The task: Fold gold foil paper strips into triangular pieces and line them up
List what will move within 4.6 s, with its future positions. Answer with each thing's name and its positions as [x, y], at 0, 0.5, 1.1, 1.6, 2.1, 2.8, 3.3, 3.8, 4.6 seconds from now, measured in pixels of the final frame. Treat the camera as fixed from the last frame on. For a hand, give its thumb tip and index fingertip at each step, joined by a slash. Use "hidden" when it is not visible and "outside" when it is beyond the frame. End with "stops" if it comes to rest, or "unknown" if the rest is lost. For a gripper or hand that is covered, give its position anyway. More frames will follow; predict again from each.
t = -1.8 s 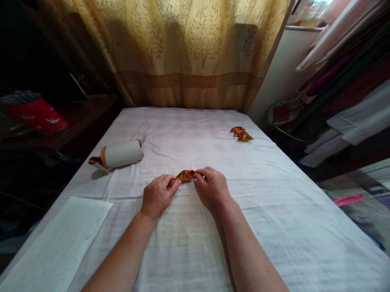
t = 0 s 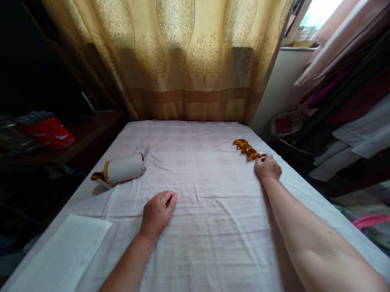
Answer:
gold foil sheet with white backing: hidden hidden hidden hidden [127, 165] [184, 210] [185, 215] [191, 231] [191, 227]
left hand: [174, 195]/[174, 201] [174, 195]/[175, 201] [144, 182]/[143, 176] [129, 170]/[121, 159] [126, 169]/[129, 164] [188, 219]/[188, 219] [191, 228]/[188, 221] unknown
right hand: [257, 159]/[260, 156] [249, 162]/[247, 157] [244, 170]/[241, 169] [242, 173]/[238, 172] [242, 173]/[239, 171] [219, 209]/[212, 197] [205, 236]/[195, 227] [205, 240]/[203, 245] [202, 219]/[202, 213]

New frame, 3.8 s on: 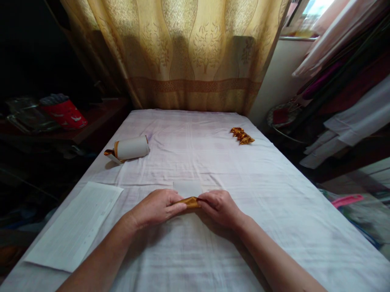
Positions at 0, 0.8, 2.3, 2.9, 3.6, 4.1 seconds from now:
right hand: [199, 201]/[198, 206] [198, 189]/[198, 185] [203, 186]/[199, 190] [202, 185]/[199, 188] [199, 183]/[196, 185] [199, 187]/[197, 189]

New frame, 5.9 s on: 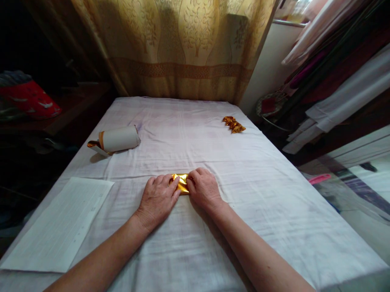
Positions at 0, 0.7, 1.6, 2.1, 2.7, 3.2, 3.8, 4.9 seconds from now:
left hand: [178, 188]/[179, 179] [177, 190]/[180, 178] [185, 189]/[180, 180] [168, 191]/[175, 180] [173, 194]/[179, 182] [179, 198]/[187, 187] [181, 212]/[185, 197] [188, 197]/[188, 189]
right hand: [188, 179]/[190, 181] [187, 187]/[187, 181] [198, 190]/[190, 180] [198, 190]/[190, 181] [175, 205]/[176, 182] [195, 208]/[194, 185] [194, 207]/[195, 185] [196, 193]/[197, 191]

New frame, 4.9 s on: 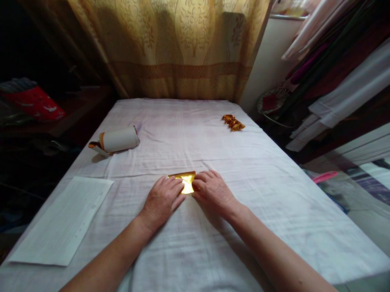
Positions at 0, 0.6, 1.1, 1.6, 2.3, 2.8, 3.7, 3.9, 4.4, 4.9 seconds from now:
left hand: [185, 195]/[185, 188] [180, 190]/[181, 189] [173, 185]/[172, 189] [173, 183]/[171, 189] [172, 182]/[168, 188] [171, 182]/[167, 188] [171, 183]/[168, 189] [171, 185]/[168, 189] [171, 185]/[168, 188] [172, 184]/[172, 185]
right hand: [193, 191]/[194, 189] [194, 186]/[192, 186] [195, 183]/[193, 187] [195, 181]/[196, 184] [195, 180]/[197, 185] [195, 180]/[198, 185] stops

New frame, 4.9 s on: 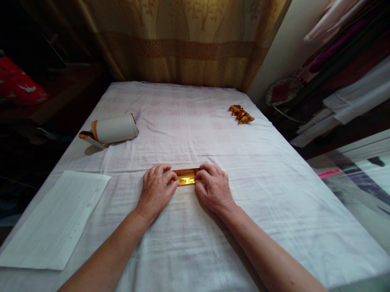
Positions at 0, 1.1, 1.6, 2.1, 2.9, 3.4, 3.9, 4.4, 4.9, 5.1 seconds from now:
left hand: [175, 181]/[175, 182] [174, 181]/[175, 182] [189, 181]/[179, 176] [174, 182]/[174, 182] [169, 182]/[173, 181] [177, 187]/[180, 180] [187, 205]/[188, 186] [179, 206]/[180, 186] [176, 204]/[181, 185] [175, 202]/[180, 185]
right hand: [198, 179]/[195, 180] [203, 180]/[196, 180] [203, 179]/[196, 180] [204, 180]/[196, 181] [179, 200]/[179, 179] [194, 196]/[195, 176] [193, 197]/[195, 176] [193, 196]/[195, 175] [191, 200]/[190, 181] [198, 198]/[195, 181]

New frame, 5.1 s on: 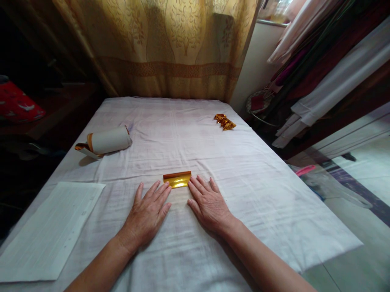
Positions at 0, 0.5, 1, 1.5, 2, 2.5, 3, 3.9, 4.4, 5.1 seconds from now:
left hand: [168, 204]/[172, 188] [166, 194]/[170, 189] [163, 180]/[162, 180] [177, 191]/[177, 179] [167, 185]/[171, 182] [165, 189]/[174, 182] [168, 191]/[176, 187] [171, 190]/[168, 194] [171, 190]/[167, 193] [169, 190]/[168, 186]
right hand: [189, 198]/[186, 183] [190, 184]/[188, 176] [197, 182]/[192, 181] [190, 180]/[187, 179] [184, 185]/[180, 177] [191, 180]/[186, 176] [185, 185]/[182, 186] [190, 184]/[192, 188] [189, 182]/[194, 186] [193, 182]/[193, 179]

